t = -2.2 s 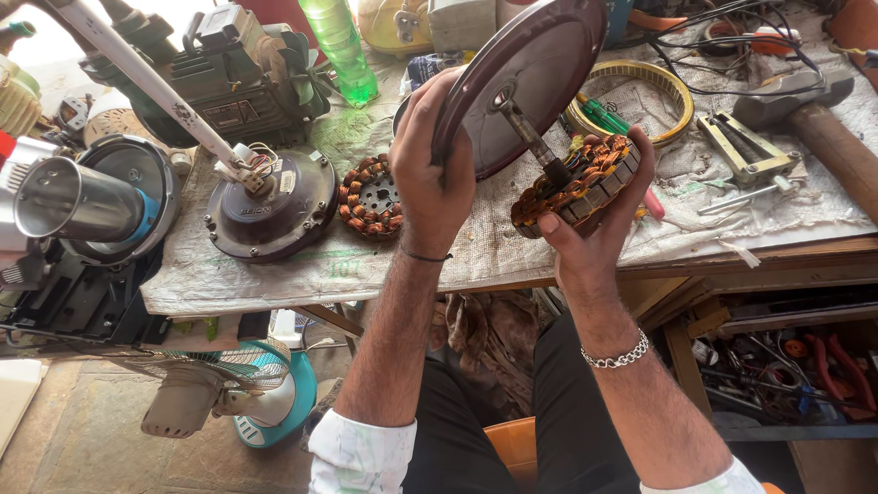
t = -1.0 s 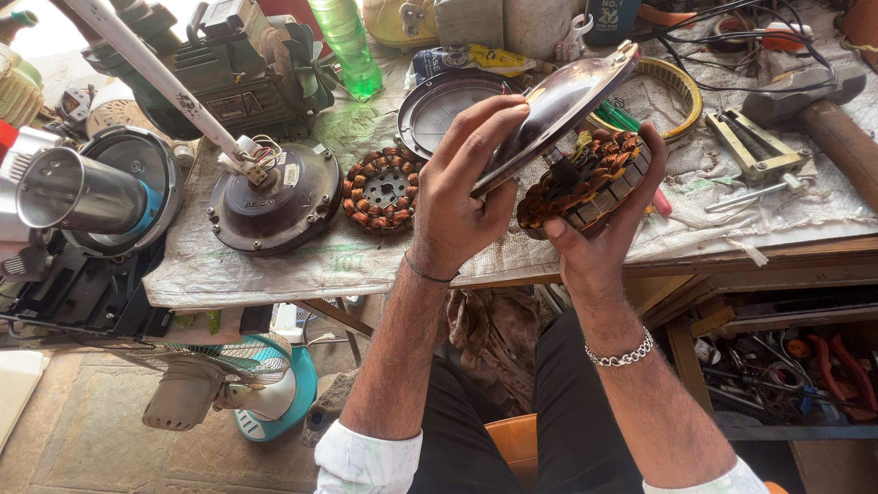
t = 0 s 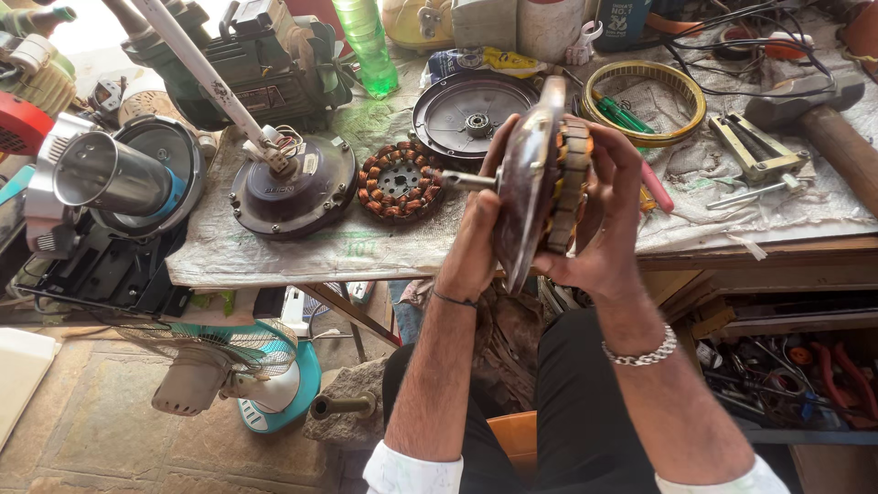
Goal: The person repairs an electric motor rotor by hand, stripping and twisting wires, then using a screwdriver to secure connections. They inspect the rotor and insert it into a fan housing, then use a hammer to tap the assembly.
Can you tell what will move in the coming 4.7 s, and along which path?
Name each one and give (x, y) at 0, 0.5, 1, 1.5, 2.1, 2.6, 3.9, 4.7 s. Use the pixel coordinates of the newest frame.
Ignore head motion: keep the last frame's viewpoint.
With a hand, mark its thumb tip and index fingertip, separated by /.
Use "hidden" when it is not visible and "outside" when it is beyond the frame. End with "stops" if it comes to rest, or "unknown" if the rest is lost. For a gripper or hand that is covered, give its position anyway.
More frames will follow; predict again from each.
maroon round fan housing cover: (528, 185) (482, 290) (481, 344) (480, 333) (494, 366) (484, 364) (458, 366) (383, 317)
copper-wound rotor with shaft: (568, 187) (506, 267) (497, 363) (497, 389) (520, 365) (499, 388) (465, 387) (410, 309)
left hand: (482, 204)/(512, 131) (472, 265)/(516, 222) (457, 319)/(512, 277) (464, 326)/(509, 272) (478, 347)/(510, 294) (476, 351)/(492, 295) (431, 347)/(465, 305) (360, 306)/(393, 261)
right hand: (532, 257)/(595, 129) (522, 354)/(515, 205) (535, 427)/(402, 355) (520, 462)/(470, 340) (534, 369)/(604, 360) (485, 458)/(473, 312) (455, 461)/(436, 322) (434, 381)/(343, 298)

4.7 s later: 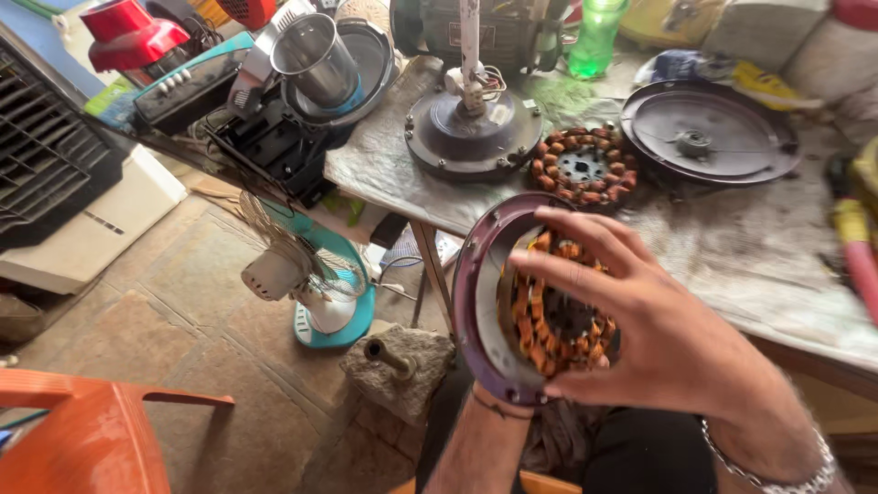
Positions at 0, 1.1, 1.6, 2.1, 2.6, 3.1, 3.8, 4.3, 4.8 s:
maroon round fan housing cover: (525, 299) (454, 397) (422, 366) (371, 343) (377, 331) (389, 328) (386, 328) (397, 328) (406, 336)
copper-wound rotor with shaft: (560, 305) (472, 390) (437, 362) (367, 332) (369, 323) (384, 323) (383, 324) (394, 325) (404, 331)
left hand: (496, 278)/(551, 249) (410, 364)/(477, 337) (351, 368)/(427, 342) (336, 342)/(342, 339) (342, 335)/(352, 334) (361, 338)/(349, 345) (364, 332)/(356, 348) (371, 330)/(369, 345) (378, 335)/(377, 343)
right hand: (555, 390)/(513, 260) (455, 482)/(471, 332) (442, 318)/(447, 296) (370, 309)/(380, 307) (372, 298)/(398, 295) (391, 310)/(407, 303) (389, 313)/(403, 305) (416, 314)/(400, 321) (430, 324)/(415, 323)

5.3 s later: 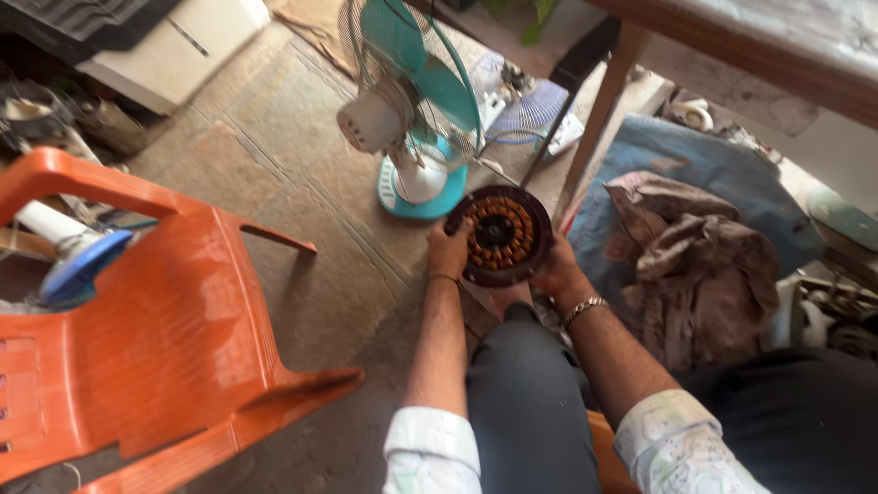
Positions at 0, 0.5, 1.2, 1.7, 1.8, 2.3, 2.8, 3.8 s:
maroon round fan housing cover: (499, 236) (471, 230) (496, 242) (482, 249) (482, 246) (470, 240) (496, 219) (491, 231)
copper-wound rotor with shaft: (498, 232) (468, 224) (492, 233) (479, 240) (479, 236) (469, 234) (497, 212) (489, 225)
hammer with wooden handle: hidden hidden hidden hidden hidden outside (523, 203) (523, 159)
left hand: (470, 217)/(456, 214) (480, 243)/(432, 200) (508, 262)/(458, 211) (498, 267)/(444, 218) (500, 263)/(443, 215) (493, 256)/(462, 212) (521, 238)/(464, 190) (525, 246)/(460, 206)
right hand: (537, 218)/(508, 215) (517, 206)/(521, 194) unknown

